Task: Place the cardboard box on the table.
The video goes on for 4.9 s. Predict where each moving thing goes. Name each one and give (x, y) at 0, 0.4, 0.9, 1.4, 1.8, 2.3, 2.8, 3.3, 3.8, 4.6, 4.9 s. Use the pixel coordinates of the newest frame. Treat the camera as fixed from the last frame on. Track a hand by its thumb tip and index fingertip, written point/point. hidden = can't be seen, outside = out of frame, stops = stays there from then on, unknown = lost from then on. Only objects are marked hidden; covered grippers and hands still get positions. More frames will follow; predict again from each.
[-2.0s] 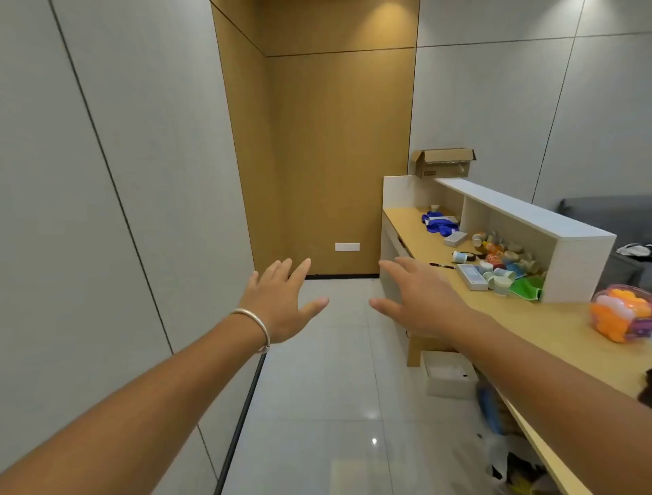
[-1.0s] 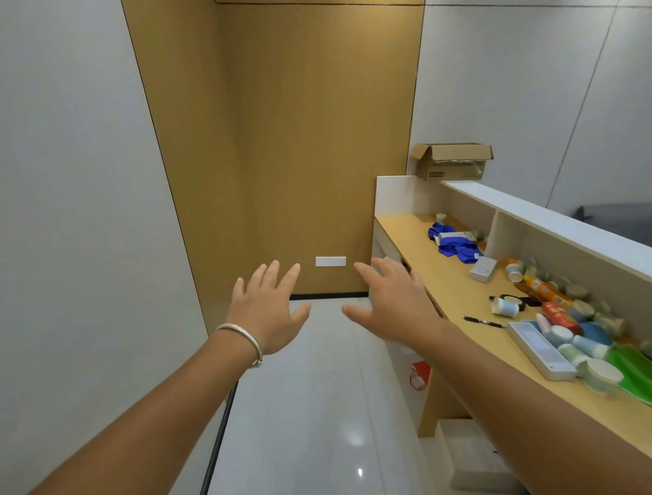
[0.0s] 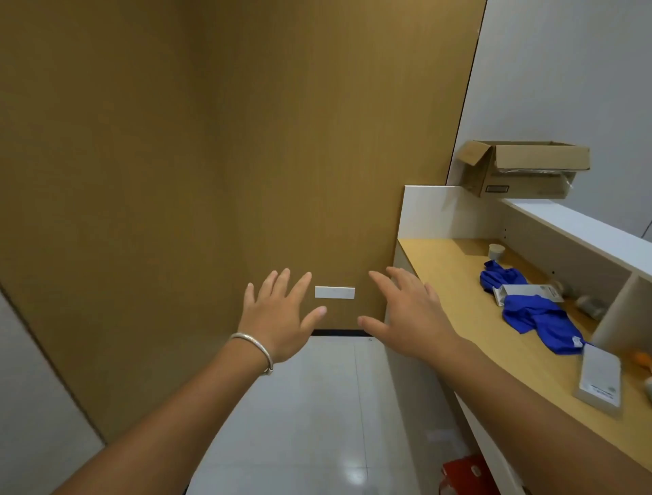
open cardboard box: (523, 169) (523, 169) (523, 169) (523, 169) (523, 169) (523, 169) (516, 174) (513, 178) (500, 185) (439, 235) (432, 236)
left hand: (322, 305)/(309, 269) (319, 238)/(311, 218) (339, 196)/(332, 183) (379, 187)/(375, 176) (416, 176)/(418, 167) (455, 160)/(461, 148) (482, 156)/(491, 141) (478, 158)/(481, 150) (435, 171)/(440, 164) (391, 211)/(395, 204) (391, 217)/(393, 210)
right hand: (355, 314)/(370, 266) (345, 243)/(356, 216) (359, 197)/(366, 179) (397, 190)/(406, 178) (431, 183)/(444, 173) (473, 164)/(490, 153) (486, 155)/(500, 143) (478, 155)/(487, 150) (435, 168)/(443, 162) (394, 206)/(401, 206) (396, 213)/(402, 211)

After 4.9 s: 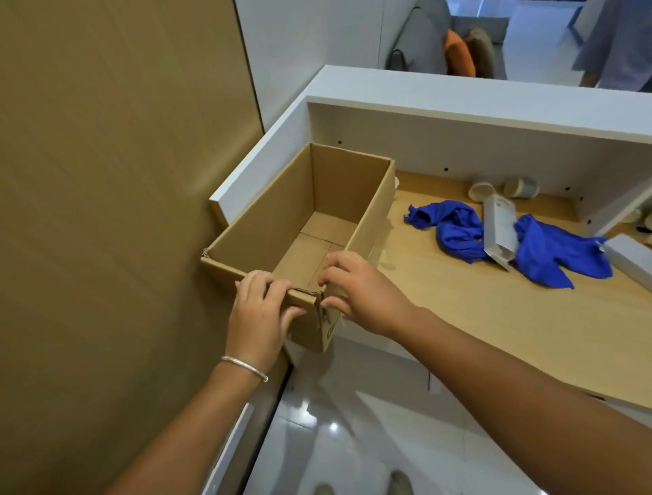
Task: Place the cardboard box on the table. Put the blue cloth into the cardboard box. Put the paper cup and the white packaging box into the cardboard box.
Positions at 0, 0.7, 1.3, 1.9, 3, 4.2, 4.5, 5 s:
crumpled blue cloth: (453, 228) (453, 228) (453, 228) (449, 226) (437, 200) (314, 262) stops
blue cloth with white tag: (556, 252) (556, 252) (556, 252) (555, 257) (482, 208) (323, 223) stops
left hand: (298, 313)/(287, 293) (420, 300)/(420, 263) (478, 229)/(468, 199) (470, 244)/(465, 208) (435, 193)/(445, 172) (328, 212)/(305, 172) (385, 178)/(369, 140) (442, 171)/(435, 148)
right hand: (322, 303)/(321, 283) (437, 278)/(448, 248) (525, 238)/(534, 215) (527, 258)/(534, 225) (512, 197)/(498, 178) (352, 190)/(340, 163) (408, 173)/(402, 148) (471, 187)/(467, 168)

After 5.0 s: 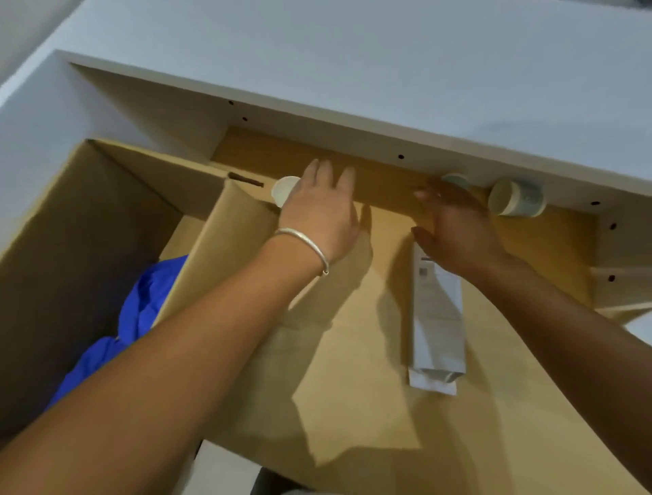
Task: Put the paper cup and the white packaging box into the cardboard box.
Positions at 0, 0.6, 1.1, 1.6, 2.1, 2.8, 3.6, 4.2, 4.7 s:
white packaging box with open flap: (437, 316) (437, 316) (437, 316) (437, 316) (437, 316) (437, 316) (439, 317) (411, 301) (320, 306)
blue and white paper cup: (286, 192) (292, 192) (288, 204) (282, 227) (84, 318) (111, 372) stops
blue and white paper cup: (455, 183) (455, 183) (446, 201) (417, 213) (226, 189) (165, 296) stops
blue and white paper cup: (517, 198) (517, 198) (517, 198) (517, 198) (517, 198) (517, 198) (517, 198) (514, 208) (441, 255)
left hand: (354, 211)/(348, 159) (319, 209)/(312, 170) (330, 229)/(345, 196) (267, 245)/(274, 178) (20, 363)/(6, 306) (171, 373)/(153, 300) (487, 323)/(447, 261) (424, 337)/(423, 280) (324, 389)/(315, 307)
right hand: (414, 228)/(415, 186) (462, 217)/(446, 191) (465, 219)/(454, 201) (439, 209)/(429, 198) (100, 228)/(88, 191) (349, 323)/(352, 277) (527, 260)/(550, 205) (504, 232)/(516, 198) (423, 258)/(444, 212)

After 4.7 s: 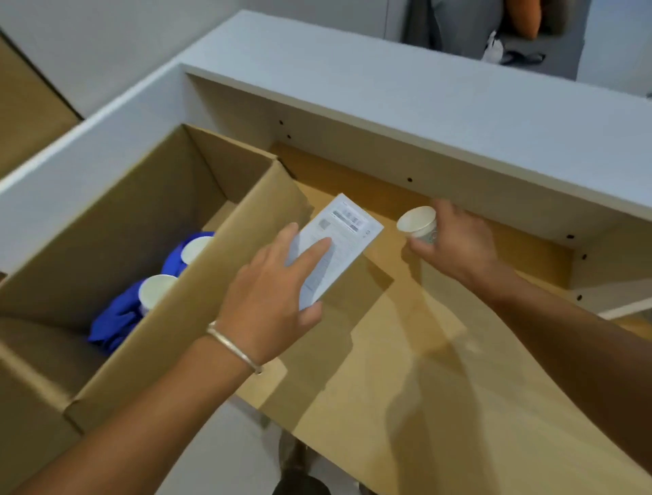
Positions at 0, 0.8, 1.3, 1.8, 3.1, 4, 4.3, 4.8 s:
open cardboard box: (143, 281) (143, 281) (123, 276) (170, 284) (358, 346) stops
white packaging box with open flap: (326, 250) (112, 253) (379, 378) stops
closed white packaging box: (650, 401) (650, 401) (650, 401) (650, 401) (650, 401) (628, 384) (640, 403) outside
blue and white paper cup: (420, 225) (390, 299) stops
blue and white paper cup: outside outside outside outside outside (633, 331) (634, 330) (604, 285)
left hand: (320, 304)/(323, 241) (104, 293)/(88, 234) (186, 308)/(172, 291) (236, 328)/(229, 320) outside outside outside outside
right hand: (410, 240)/(432, 209) (171, 212)/(181, 147) (252, 236)/(275, 181) (343, 302)/(374, 249) outside outside outside outside

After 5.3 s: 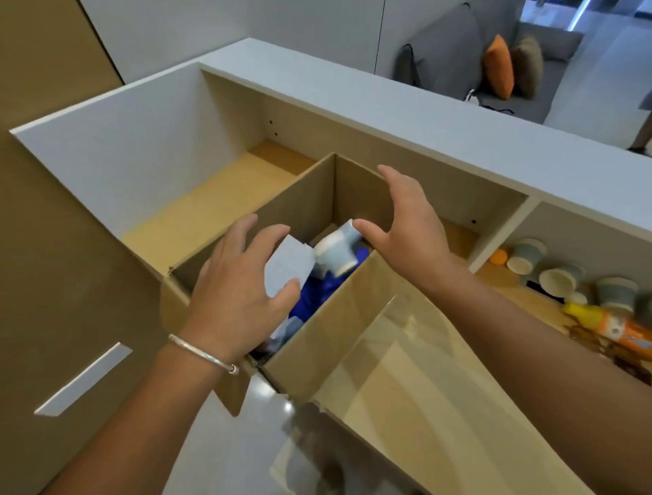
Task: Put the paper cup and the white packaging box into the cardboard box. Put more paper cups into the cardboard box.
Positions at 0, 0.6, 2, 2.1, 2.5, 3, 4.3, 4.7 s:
closed white packaging box: (286, 274) hidden hidden hidden (353, 283) stops
blue and white paper cup: (527, 256) (527, 256) (514, 273) (480, 267) (302, 253) (322, 283) hidden hidden
blue and white paper cup: (560, 281) (560, 281) (536, 293) (515, 282) (389, 206) hidden hidden hidden
blue and white paper cup: (616, 295) (616, 295) (616, 295) (616, 295) (616, 295) (616, 295) hidden (597, 292)
left hand: (296, 278)/(288, 224) (492, 308)/(489, 261) (519, 300)/(501, 253) (491, 296)/(468, 243) (315, 283)/(286, 230) (424, 290)/(405, 229) unknown
right hand: (356, 217)/(382, 162) (540, 300)/(570, 267) (543, 312)/(554, 272) (519, 303)/(531, 260) (384, 231)/(402, 173) (476, 278)/(501, 232) unknown

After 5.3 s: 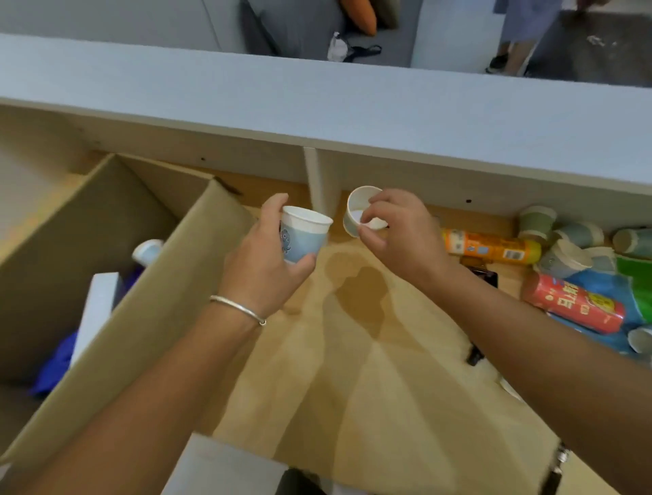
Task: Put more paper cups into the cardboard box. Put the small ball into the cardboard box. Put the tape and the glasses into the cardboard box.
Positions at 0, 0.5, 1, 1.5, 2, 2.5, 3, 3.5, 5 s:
blue and white paper cup: (303, 235) (32, 282) (125, 289) (125, 289) (125, 289) (125, 289) (125, 289) (125, 289) hidden
blue and white paper cup: (365, 210) (113, 195) (153, 229) hidden hidden hidden hidden hidden hidden
small orange ball: (369, 208) (369, 208) (369, 208) (369, 208) (369, 208) (357, 228) (341, 255) (23, 286) hidden
small white ball: (425, 226) (425, 226) (425, 226) (425, 226) (425, 226) (415, 225) (386, 238) (136, 213) hidden
left hand: (317, 256)/(287, 195) outside (96, 291)/(21, 228) (333, 267)/(320, 215) (383, 226)/(380, 202) (367, 217)/(370, 223) (345, 262)/(349, 237) (42, 285)/(15, 245) (451, 292)/(457, 258)
right hand: (363, 228)/(364, 225) (103, 215)/(109, 194) (197, 235)/(201, 208) (411, 243)/(417, 223) (433, 217)/(441, 204) (420, 230)/(417, 220) (382, 246)/(383, 227) (126, 226)/(121, 189) (477, 358)/(480, 303)

